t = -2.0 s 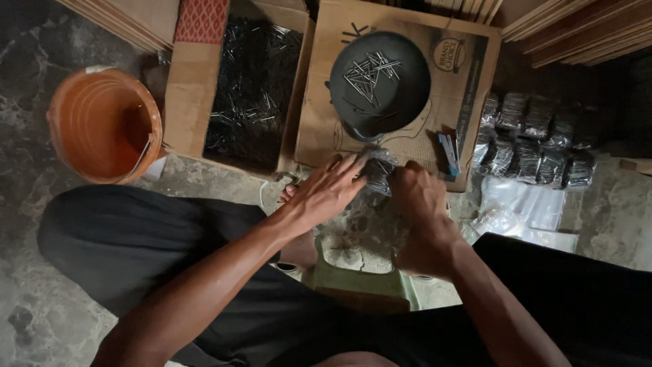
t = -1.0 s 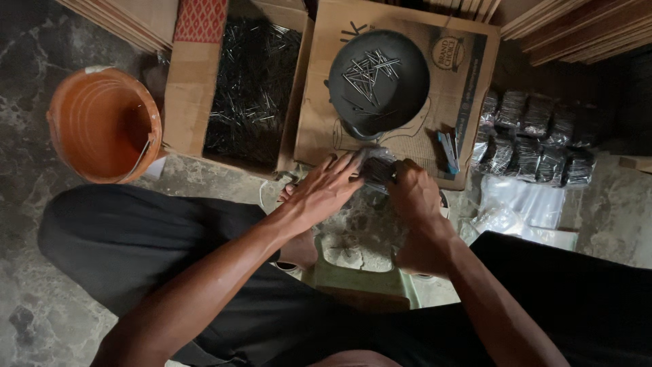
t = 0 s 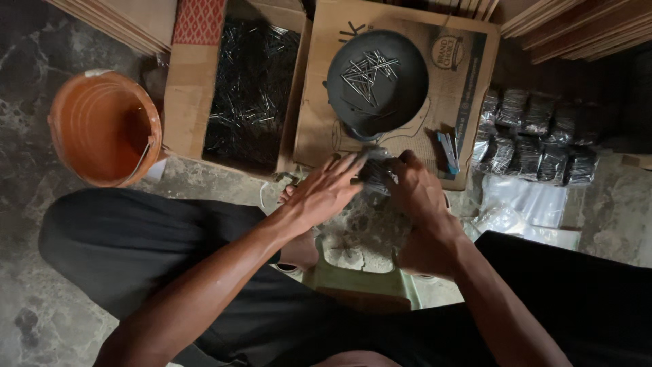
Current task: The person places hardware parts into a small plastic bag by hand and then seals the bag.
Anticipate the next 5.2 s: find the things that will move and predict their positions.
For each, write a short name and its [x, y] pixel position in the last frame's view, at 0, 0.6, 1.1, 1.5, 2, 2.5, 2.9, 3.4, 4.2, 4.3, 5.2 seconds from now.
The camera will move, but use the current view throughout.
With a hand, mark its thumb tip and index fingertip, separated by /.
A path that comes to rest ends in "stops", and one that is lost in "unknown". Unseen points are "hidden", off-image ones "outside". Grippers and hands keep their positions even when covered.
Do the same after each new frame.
left hand: [350, 191]/[354, 189] [359, 194]/[361, 189] [360, 185]/[366, 177] [355, 188]/[362, 181] [357, 189]/[360, 179] [347, 186]/[352, 181] [355, 184]/[358, 178] [357, 193]/[366, 180] [362, 194]/[361, 187] stops
right hand: [382, 178]/[384, 169] [374, 106]/[381, 95] [355, 99]/[375, 97] [376, 99]/[384, 109] [396, 108]/[389, 107] [398, 181]/[399, 178] [390, 182]/[390, 184] [394, 185]/[394, 188] [393, 183]/[393, 179] [396, 185]/[394, 178] [376, 176]/[378, 163]

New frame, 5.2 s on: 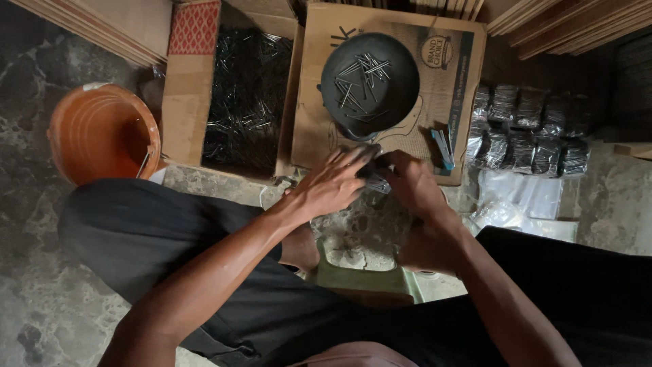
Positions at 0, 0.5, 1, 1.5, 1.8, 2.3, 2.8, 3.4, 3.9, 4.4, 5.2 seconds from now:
small clear plastic bag of nails: [375, 173] [377, 168] [376, 166] [371, 165] [364, 165] [366, 166] [370, 170] stops
left hand: [357, 190]/[356, 185] [358, 185]/[355, 181] [361, 180]/[358, 178] [353, 168]/[360, 153] [347, 163]/[353, 152] [346, 164]/[349, 156] [349, 165]/[353, 157] [355, 172]/[357, 170] [353, 172]/[356, 171] stops
right hand: [372, 173]/[374, 161] [383, 180]/[386, 176] [374, 186]/[377, 182] [374, 116]/[376, 110] [345, 101]/[362, 102] [355, 116]/[365, 111] [369, 112]/[386, 101] [381, 187]/[395, 171] [381, 175]/[391, 167] [376, 168]/[380, 160] [380, 166]/[383, 158]

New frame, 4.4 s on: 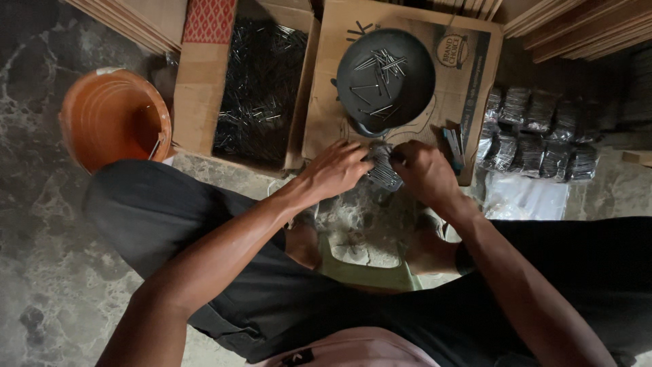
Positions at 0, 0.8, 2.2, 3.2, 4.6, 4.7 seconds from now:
right hand: [389, 163]/[393, 156] [394, 161]/[397, 154] [395, 92]/[397, 94] [391, 101]/[395, 105] [389, 86]/[411, 90] [391, 100]/[411, 102]

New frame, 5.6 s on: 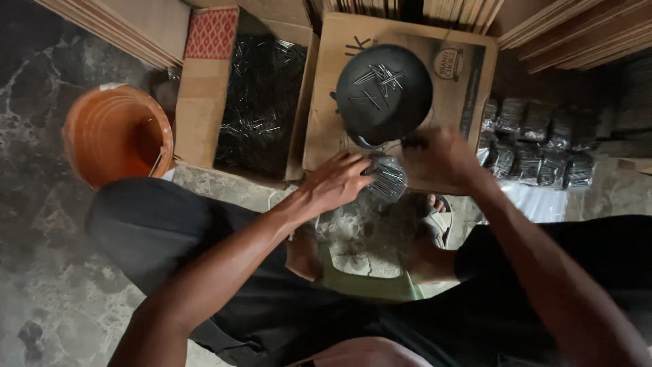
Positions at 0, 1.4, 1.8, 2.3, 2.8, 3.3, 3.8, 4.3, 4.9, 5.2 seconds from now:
left hand: [367, 181]/[365, 182] [362, 181]/[363, 181] [363, 175]/[372, 173] [359, 172]/[370, 169] [357, 172]/[368, 170] [368, 176]/[374, 170] [363, 177]/[369, 176] [365, 179]/[368, 177] [358, 180]/[367, 178] [363, 173]/[369, 173]
right hand: [404, 153]/[411, 149] [382, 188]/[388, 179] [387, 111]/[396, 110] [379, 107]/[377, 83] [372, 110]/[376, 112] [378, 131]/[389, 120] [390, 185]/[400, 172] [388, 180]/[394, 176] [390, 95]/[389, 70] [376, 107]/[376, 94]

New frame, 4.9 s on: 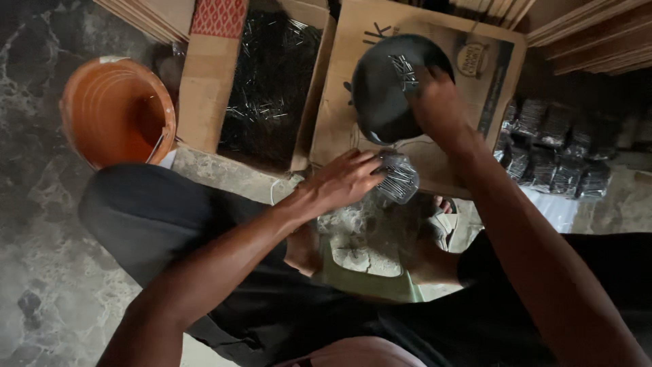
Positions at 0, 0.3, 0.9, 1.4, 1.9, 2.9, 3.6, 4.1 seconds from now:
small bunch of metal nails: hidden hidden [431, 92] [427, 184] [411, 180] [410, 178] hidden hidden
right hand: [410, 91]/[411, 64] [392, 102]/[393, 88] [419, 89]/[427, 84] [412, 184]/[416, 171] [409, 190]/[412, 180] [402, 184]/[401, 173] [403, 189]/[400, 176] [406, 192]/[402, 182]

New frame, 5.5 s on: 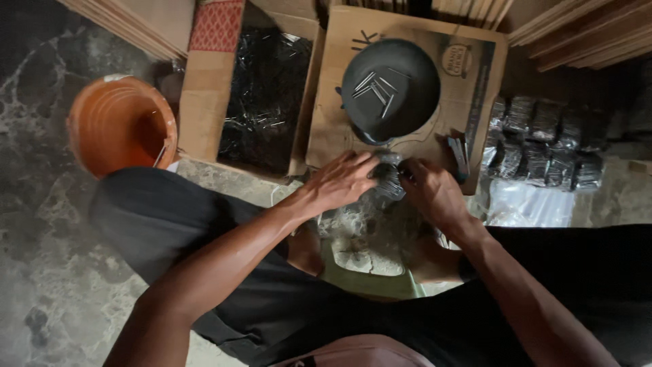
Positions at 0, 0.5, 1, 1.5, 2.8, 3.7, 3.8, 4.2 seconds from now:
right hand: [398, 181]/[404, 171] [387, 184]/[391, 172] [392, 106]/[404, 105] [386, 98]/[390, 91] [391, 190]/[401, 178] [402, 184]/[404, 177] stops

